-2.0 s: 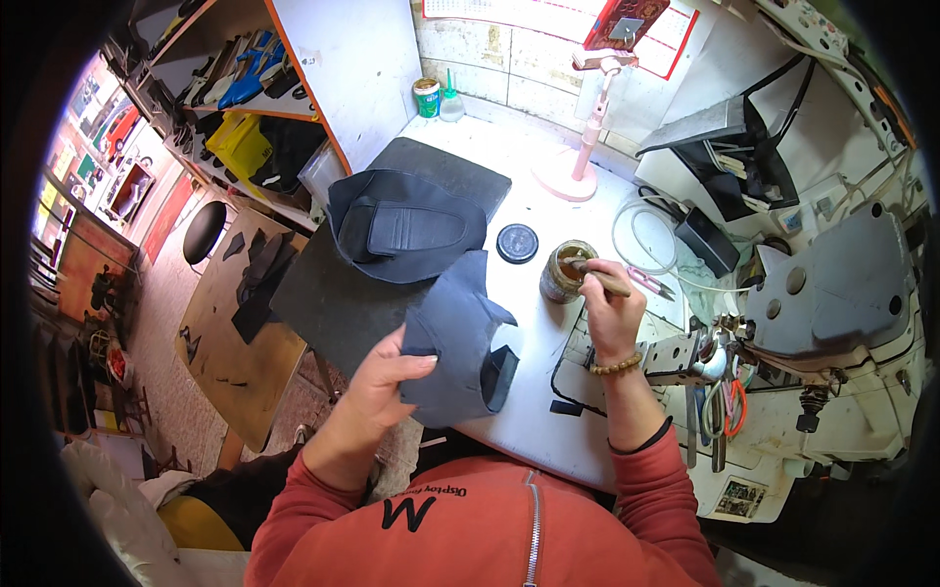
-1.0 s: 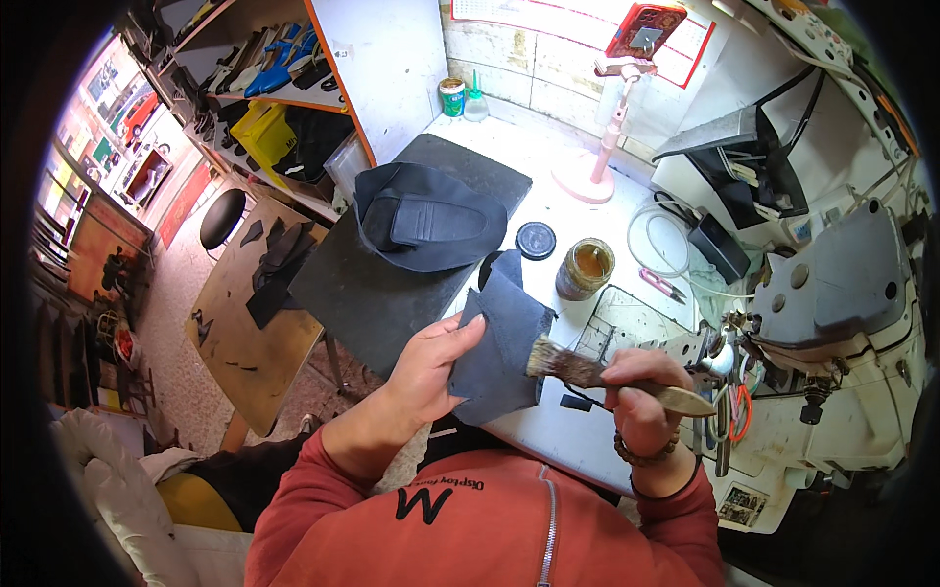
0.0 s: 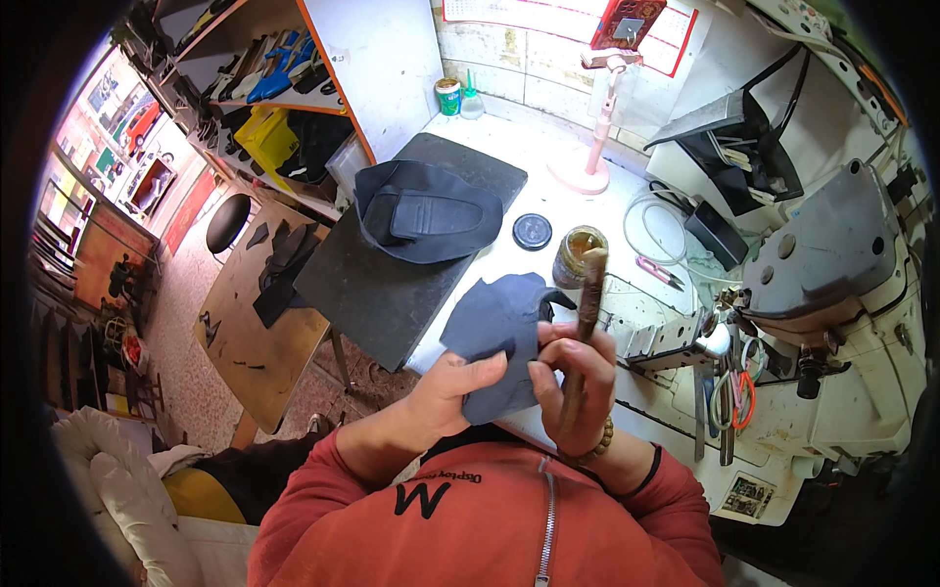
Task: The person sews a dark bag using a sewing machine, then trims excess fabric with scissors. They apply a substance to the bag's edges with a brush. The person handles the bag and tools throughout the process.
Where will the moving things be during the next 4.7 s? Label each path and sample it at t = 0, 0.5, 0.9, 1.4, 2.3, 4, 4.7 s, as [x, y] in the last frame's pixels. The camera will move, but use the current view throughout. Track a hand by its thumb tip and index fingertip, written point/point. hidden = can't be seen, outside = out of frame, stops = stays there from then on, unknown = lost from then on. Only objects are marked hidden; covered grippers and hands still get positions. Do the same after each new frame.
dark leather shoe upper: [499, 338] [501, 342] [502, 342] [505, 341] [497, 341] [485, 333] [475, 341]
wooden-handled glue brush: [585, 330] [612, 357] [627, 344] [618, 365] [619, 354] [595, 342] [608, 261]
left hand: [489, 324]/[534, 319] [502, 347]/[520, 324] [500, 340]/[517, 324] [501, 325]/[519, 314] [479, 311]/[510, 303] [468, 340]/[489, 322] [461, 315]/[484, 305]
right hand: [545, 368]/[568, 345] [640, 354]/[610, 346] [649, 352]/[616, 345] [636, 364]/[609, 359] [632, 369]/[617, 343] [596, 343]/[589, 327] [595, 250]/[594, 251]

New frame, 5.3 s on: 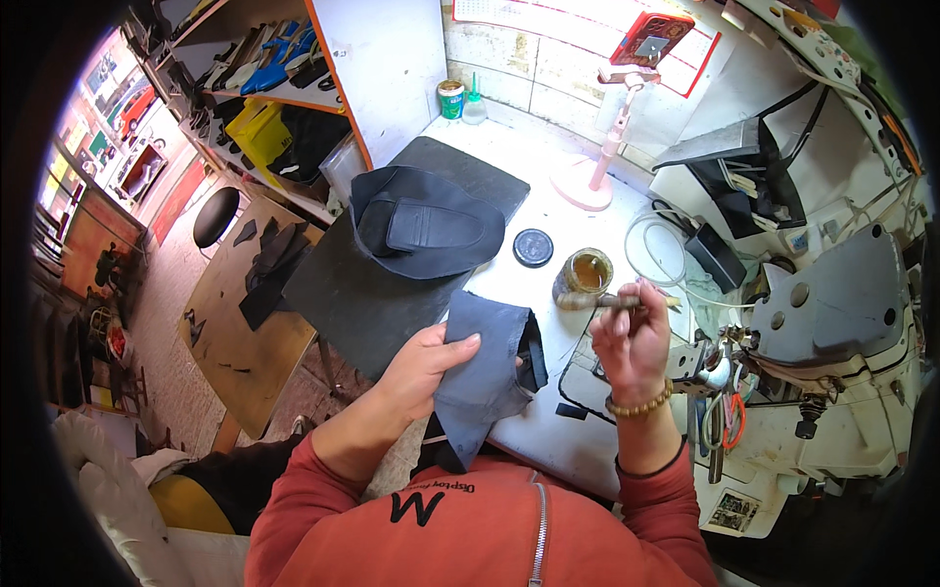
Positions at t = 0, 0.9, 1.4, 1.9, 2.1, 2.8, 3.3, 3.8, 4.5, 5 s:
dark leather shoe upper: [485, 370] [499, 376] [493, 385] [493, 398] [491, 400] [484, 398] [481, 390] [490, 378] [483, 376] [508, 341]
wooden-handled glue brush: [617, 301] [569, 370] [573, 362] [621, 379] [620, 380] [590, 404] [612, 391] [628, 364] [620, 367] [413, 405]
left hand: [479, 336]/[501, 327] [489, 320]/[519, 321] [491, 360]/[508, 353] [502, 354]/[521, 355] [499, 350]/[516, 352] [490, 337]/[507, 339] [490, 342]/[509, 343] [474, 377]/[499, 366] [456, 347]/[481, 347] [498, 300]/[517, 315]
right hand: [648, 286]/[626, 295] [542, 398]/[558, 382] [540, 389]/[568, 361] [636, 378]/[608, 376] [636, 388]/[608, 386] [617, 416]/[590, 411] [633, 404]/[609, 397] [644, 367]/[620, 360] [613, 382]/[607, 365] [469, 424]/[451, 426]

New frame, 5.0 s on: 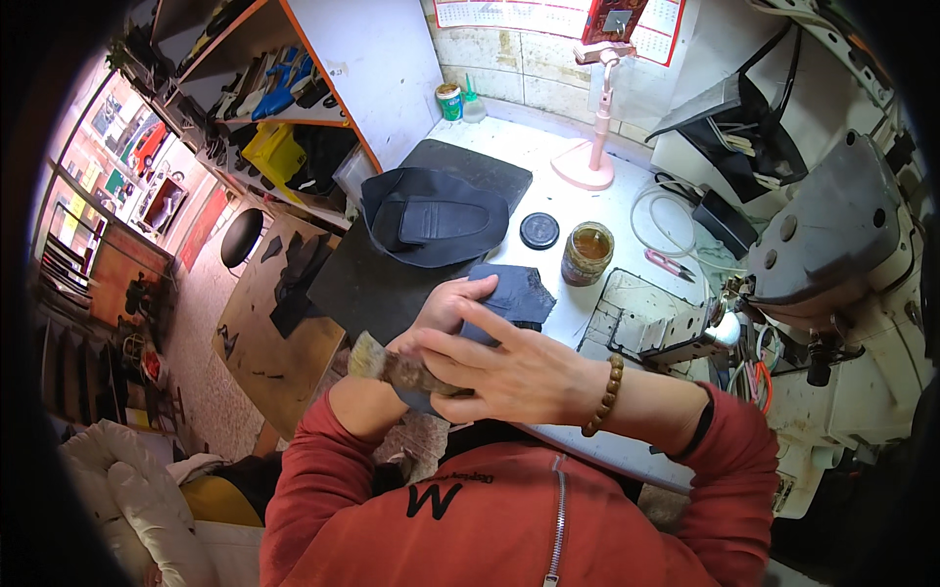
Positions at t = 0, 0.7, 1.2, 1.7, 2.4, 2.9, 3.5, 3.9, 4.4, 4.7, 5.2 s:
dark leather shoe upper: [507, 311] [446, 304] [459, 277] [449, 287] [460, 289] [457, 299] [459, 300] [457, 296] [454, 290] [458, 283] [457, 277]
wooden-handled glue brush: [419, 376] [513, 202] [606, 202] [613, 253] [630, 258] [601, 339] [596, 344] [602, 362] [594, 365] [592, 364] [621, 342]
left hand: [496, 274]/[517, 288] [505, 360]/[510, 299] [500, 315]/[504, 288] [485, 309]/[489, 295] [492, 301]/[484, 289] [492, 313]/[490, 296] [493, 316]/[512, 317] [492, 314]/[507, 305] [499, 315]/[506, 305] stops
right hand: [474, 393]/[455, 394] [495, 266]/[502, 215] [595, 223]/[589, 214] [601, 246]/[603, 247] [656, 247]/[637, 254] [595, 348]/[591, 333] [597, 358]/[588, 345] [608, 365]/[600, 352] [585, 384]/[578, 370] [592, 376]/[583, 365] [619, 350]/[611, 338]

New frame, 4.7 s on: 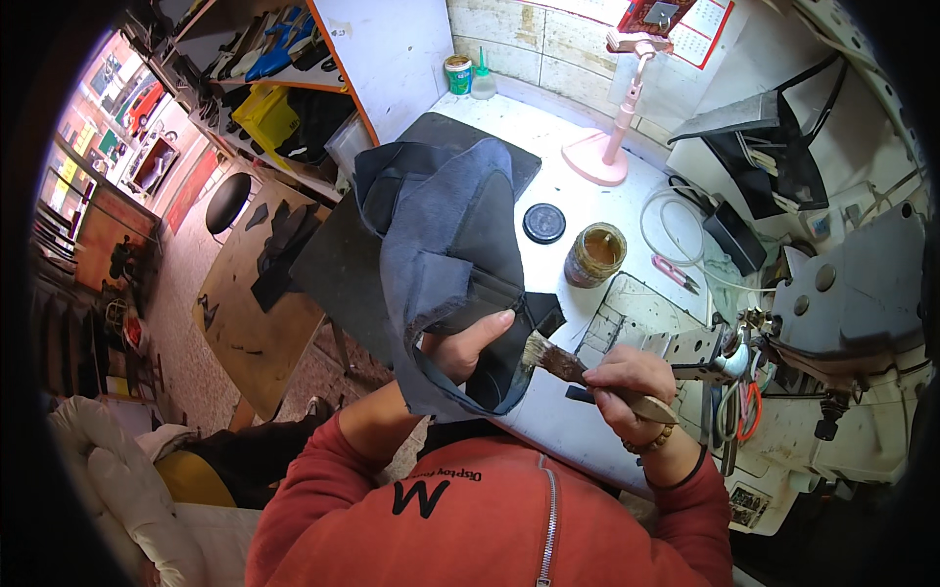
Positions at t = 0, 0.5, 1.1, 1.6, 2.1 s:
dark leather shoe upper: [458, 282] [458, 275] [513, 303] [486, 365] [466, 302]
wooden-handled glue brush: [598, 383] [631, 362] [627, 261] [517, 279] [577, 199]
left hand: [506, 314]/[516, 309] [500, 314]/[511, 307] [518, 317]/[509, 259] [529, 346]/[529, 301] [501, 317]/[499, 300]
right hand: [596, 396]/[589, 385] [628, 370]/[621, 358] [597, 322]/[611, 270] [520, 323]/[512, 285] [549, 278]/[558, 222]

